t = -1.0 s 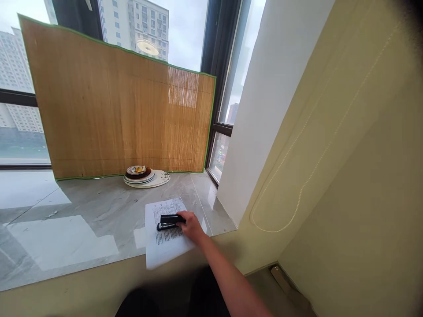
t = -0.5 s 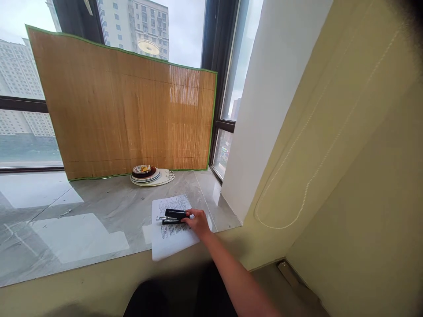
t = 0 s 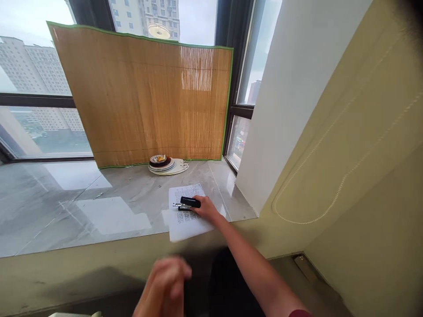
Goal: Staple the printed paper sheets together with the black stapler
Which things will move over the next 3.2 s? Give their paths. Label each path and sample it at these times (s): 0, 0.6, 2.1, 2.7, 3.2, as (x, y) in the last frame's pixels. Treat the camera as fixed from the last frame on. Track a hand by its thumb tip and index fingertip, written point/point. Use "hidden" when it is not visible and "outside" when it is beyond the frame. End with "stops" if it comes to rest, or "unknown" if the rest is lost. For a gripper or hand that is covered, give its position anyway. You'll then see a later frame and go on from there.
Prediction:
black stapler: (189, 204) (183, 211) (195, 205) stops
left hand: (167, 247)/(171, 243) (162, 204)/(172, 197) (161, 210)/(162, 206) (152, 211)/(147, 205) (152, 211)/(147, 205)
right hand: (191, 208)/(191, 201) (191, 215)/(181, 214) (204, 219)/(202, 214) (209, 180)/(207, 182) (208, 182)/(207, 183)

